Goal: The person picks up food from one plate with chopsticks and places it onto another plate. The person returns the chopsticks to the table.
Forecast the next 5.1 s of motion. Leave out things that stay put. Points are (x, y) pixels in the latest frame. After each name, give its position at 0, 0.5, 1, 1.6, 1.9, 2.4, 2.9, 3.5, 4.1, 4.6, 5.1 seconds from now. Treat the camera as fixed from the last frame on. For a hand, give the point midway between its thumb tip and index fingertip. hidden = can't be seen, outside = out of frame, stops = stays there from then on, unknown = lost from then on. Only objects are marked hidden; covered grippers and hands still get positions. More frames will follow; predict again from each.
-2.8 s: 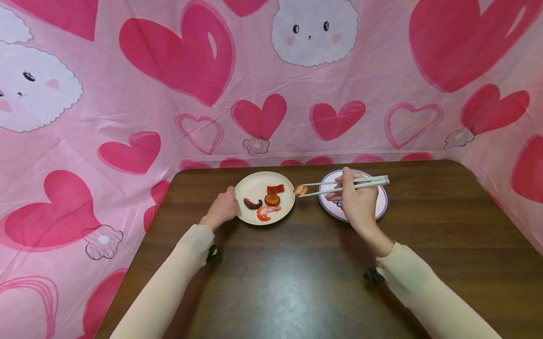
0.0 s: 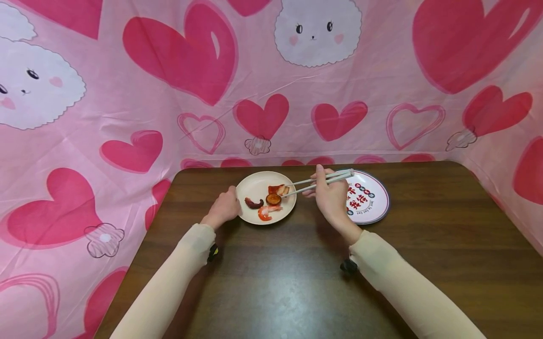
pair of pale green chopsticks: (318, 183) (313, 182) (308, 182) (299, 180) (296, 179) (290, 178) stops
striped pork belly piece: (283, 190) (278, 190) (272, 190) (267, 190) (265, 190) stops
right hand: (315, 171) (310, 171) (304, 171) (297, 170) (292, 167) (286, 167) stops

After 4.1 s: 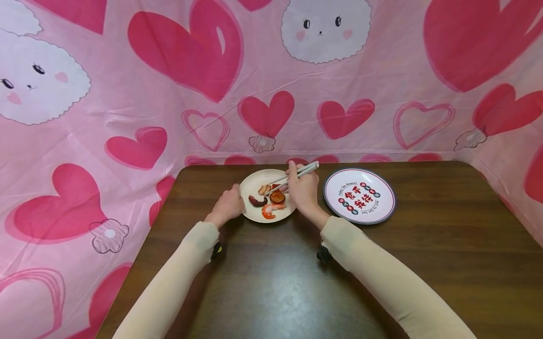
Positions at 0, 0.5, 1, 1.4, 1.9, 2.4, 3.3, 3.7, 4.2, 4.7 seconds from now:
pair of pale green chopsticks: (291, 177) (292, 178) (295, 177) (301, 177) (305, 179) (312, 180) (321, 185) (325, 185) (331, 187) (336, 189)
right hand: (288, 168) (287, 168) (290, 167) (296, 167) (301, 168) (307, 170) (320, 173) (324, 175) (329, 176) (333, 180)

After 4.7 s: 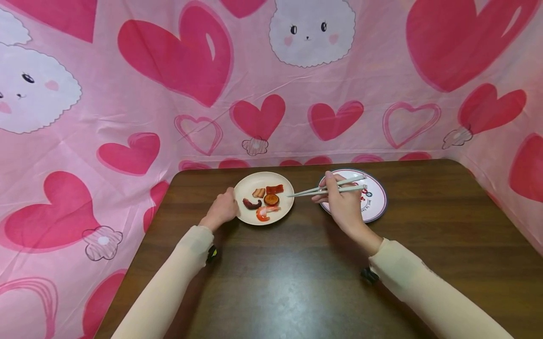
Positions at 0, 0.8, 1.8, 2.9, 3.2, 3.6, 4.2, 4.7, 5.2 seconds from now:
pair of pale green chopsticks: (327, 189) (334, 197) (319, 228) (312, 236) stops
right hand: (324, 180) (328, 189) (308, 227) (303, 244) (303, 245) (305, 249) (314, 243) stops

